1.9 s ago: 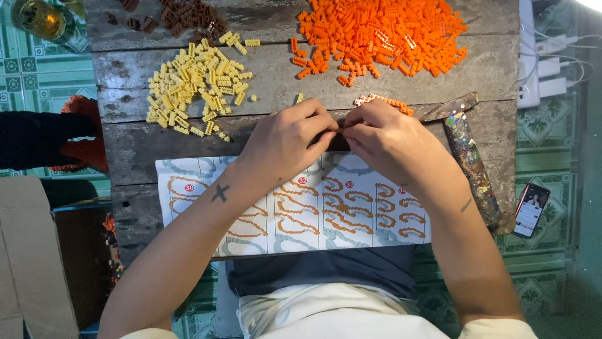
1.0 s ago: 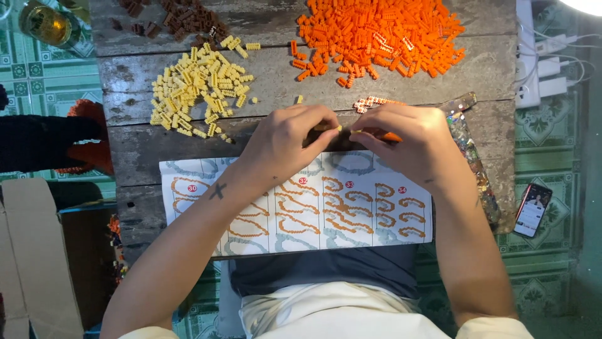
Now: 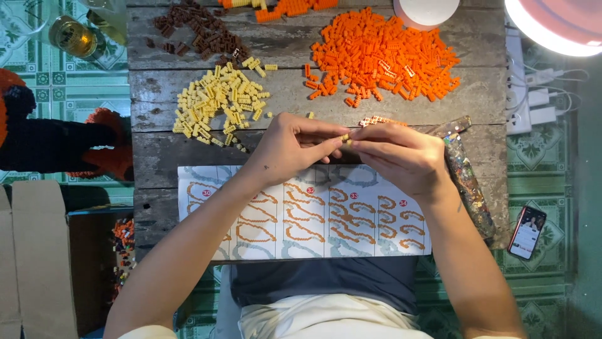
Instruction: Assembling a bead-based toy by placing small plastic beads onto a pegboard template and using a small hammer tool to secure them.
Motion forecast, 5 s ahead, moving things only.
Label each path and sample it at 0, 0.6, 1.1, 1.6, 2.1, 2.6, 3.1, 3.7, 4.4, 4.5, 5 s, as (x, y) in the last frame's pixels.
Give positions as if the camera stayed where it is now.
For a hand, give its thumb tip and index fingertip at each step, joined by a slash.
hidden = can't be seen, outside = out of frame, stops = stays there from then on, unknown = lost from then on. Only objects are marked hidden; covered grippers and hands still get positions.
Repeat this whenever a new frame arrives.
yellow bead strip: (339, 139) (336, 141) (332, 141) (302, 106) (322, 109) (336, 127) (333, 127) (333, 132) (370, 110) (387, 100) (381, 100)
left hand: (337, 144)/(347, 128) (338, 146)/(347, 129) (335, 144)/(342, 130) (320, 105)/(325, 95) (320, 109)/(327, 101) (337, 126)/(345, 120) (335, 129)/(342, 115) (339, 132)/(347, 118) (348, 139)/(355, 117) (349, 147)/(362, 125) (360, 140)/(363, 119)
right hand: (353, 142)/(350, 147) (354, 147)/(350, 147) (353, 149)/(347, 146) (352, 115)/(345, 110) (330, 127)/(327, 122) (350, 135)/(341, 129) (353, 134)/(353, 127) (353, 133)/(350, 125) (387, 111)/(389, 100) (402, 101)/(406, 90) (397, 108)/(397, 100)

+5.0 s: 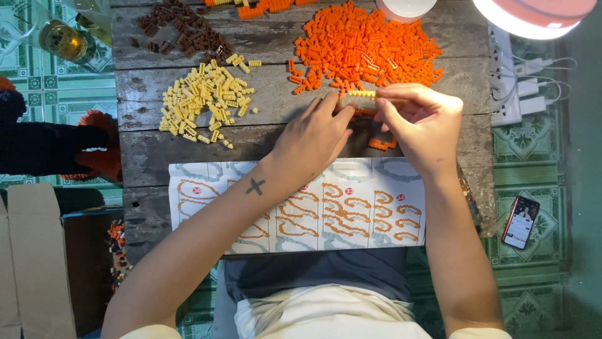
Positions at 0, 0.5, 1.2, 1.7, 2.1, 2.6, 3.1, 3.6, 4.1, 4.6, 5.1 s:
yellow bead strip: (363, 93) (379, 80) (403, 67) (386, 90) (369, 102) (340, 126) (338, 126) (337, 127) (337, 124) (337, 124) (345, 120)
small orange bead loop: (367, 113) (344, 97) (370, 120) (367, 118) (359, 126) (339, 114) (337, 116) (336, 117) (330, 117) (332, 119) (341, 112)
left hand: (346, 134)/(348, 113) (319, 112)/(316, 100) (333, 141)/(329, 135) (334, 135)/(331, 131) (334, 134)/(340, 118) (327, 125)/(333, 109) (329, 127)/(333, 111) (330, 132)/(330, 111) (331, 132)/(332, 113) (332, 131)/(332, 112) (329, 124)/(326, 106)
right hand: (379, 100)/(379, 92) (385, 93)/(392, 87) (406, 77)/(401, 58) (387, 91)/(384, 85) (367, 103)/(374, 98) (349, 126)/(347, 122) (348, 126)/(346, 124) (348, 125)/(343, 124) (346, 123)/(341, 124) (345, 127)/(342, 127) (381, 105)/(371, 92)

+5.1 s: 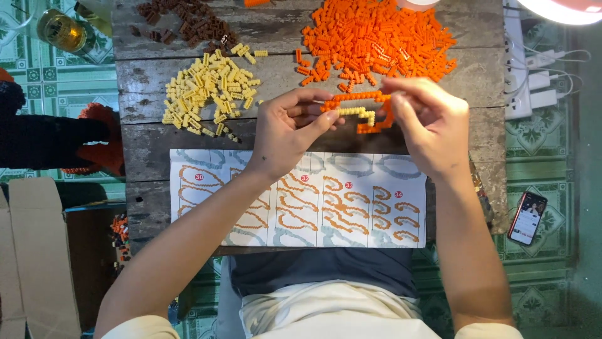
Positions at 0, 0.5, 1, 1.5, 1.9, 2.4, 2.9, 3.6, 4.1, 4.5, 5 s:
yellow bead strip: (356, 112) (354, 111) (350, 110) (348, 108) (346, 108) (345, 109) (351, 109) (351, 161) (350, 165) (365, 148) (460, 127)
small orange bead loop: (363, 102) (363, 102) (361, 101) (359, 99) (357, 98) (357, 99) (362, 101) (363, 155) (358, 158) (370, 143) (458, 132)
large orange and yellow bead assembly: (258, 2) (258, 2) (258, 2) (258, 2) (258, 2) (258, 2) (258, 2) (258, 2) outside (299, 34) (317, 139)
left hand: (339, 116)/(336, 98) (338, 111)/(334, 87) (348, 125)/(344, 93) (349, 134)/(346, 117) (350, 135)/(346, 120) (349, 135)/(347, 119) (344, 133)/(337, 109) (304, 80)/(311, 70) (268, 7)/outside unknown
right hand: (394, 96)/(383, 83) (367, 123)/(369, 101) (359, 127)/(363, 112) (357, 125)/(364, 112) (355, 123)/(362, 112) (356, 124)/(360, 110) (357, 127)/(366, 109) (370, 176)/(374, 148) (361, 190)/(358, 161) (382, 176)/(378, 154) (454, 164)/(468, 144)

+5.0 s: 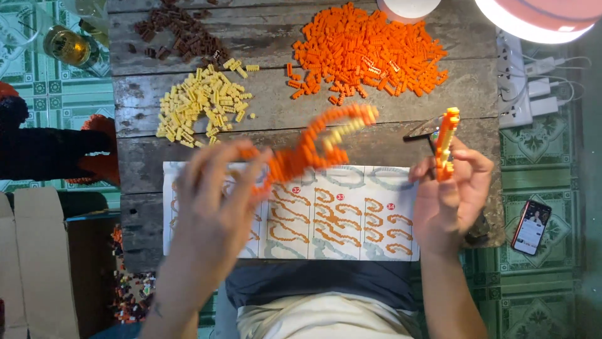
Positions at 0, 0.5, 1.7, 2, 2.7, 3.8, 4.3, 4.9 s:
yellow bead strip: (448, 141) (421, 154) (297, 201) (298, 201) (318, 198) stops
small orange bead loop: (446, 146) (420, 153) (300, 191) (305, 191) (324, 191) stops
large orange and yellow bead assembly: (293, 158) (337, 208) (335, 201) (329, 210) (353, 208) (344, 212) (336, 212) (334, 211)
small speckled hammer: (436, 143) (436, 143) hidden hidden (453, 167) (387, 230) (385, 230) (377, 221)
left hand: (269, 190)/(266, 149) (320, 229)/(321, 183) (278, 206)/(278, 185) (278, 206)/(276, 185) (296, 204)/(293, 185) stops
right hand: (442, 179)/(457, 158) (422, 185)/(430, 165) (313, 223)/(312, 198) (340, 225)/(350, 193) (474, 190)/(484, 148) (403, 264)/(393, 232) (401, 267)/(393, 234) (392, 257)/(389, 225)

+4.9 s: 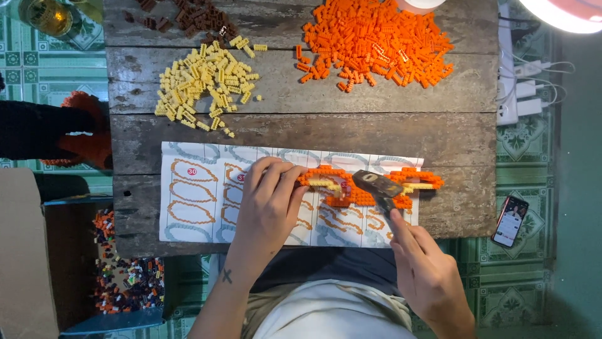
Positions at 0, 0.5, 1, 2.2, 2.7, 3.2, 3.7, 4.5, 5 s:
small orange bead loop: (330, 175) (327, 174) (328, 174) (317, 172) (322, 174) (313, 175) (323, 180) (332, 176) (330, 173)
small speckled hammer: (388, 207) (373, 196) (375, 193) (362, 198) (366, 195) (356, 197) (343, 196) (341, 197) (335, 202)
right hand: (395, 244)/(396, 213) (385, 233)/(381, 202) (382, 233)/(381, 200) (383, 241)/(375, 210) (384, 238)/(379, 208) (376, 237)/(369, 211) (365, 235)/(357, 208) (361, 237)/(353, 209) (357, 237)/(346, 210)

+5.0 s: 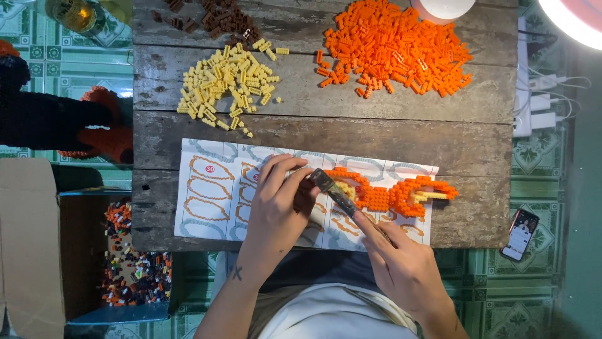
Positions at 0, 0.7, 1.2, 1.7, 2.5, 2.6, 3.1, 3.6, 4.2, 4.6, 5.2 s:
yellow bead strip: (344, 188) (346, 189) hidden hidden hidden (328, 183) (332, 184) (337, 184) stops
small orange bead loop: (345, 177) (346, 177) (346, 176) (345, 176) (344, 176) (344, 176) (337, 176) (330, 176) (334, 176) (333, 176) (341, 176)
small speckled hammer: (348, 205) (348, 205) (356, 203) (356, 206) (363, 210) (363, 209) (372, 208) (370, 200) (371, 194) (375, 201) (388, 220)
left hand: (314, 184)/(309, 171) (314, 184)/(310, 171) (314, 184)/(310, 174) (314, 187)/(311, 173) (317, 184)/(311, 173) (315, 184)/(311, 172) (315, 185)/(310, 174) (314, 184)/(311, 171) (314, 182)/(312, 173) (317, 185)/(310, 163) (319, 186)/(323, 166)
right hand: (369, 242)/(360, 214) (369, 242)/(360, 215) (376, 244)/(370, 219) (377, 245)/(369, 219) (381, 250)/(378, 226) (382, 250)/(377, 225) (389, 250)/(386, 226) (384, 240)/(383, 215) (387, 236)/(385, 208) (391, 243)/(392, 218) (398, 259)/(399, 233)

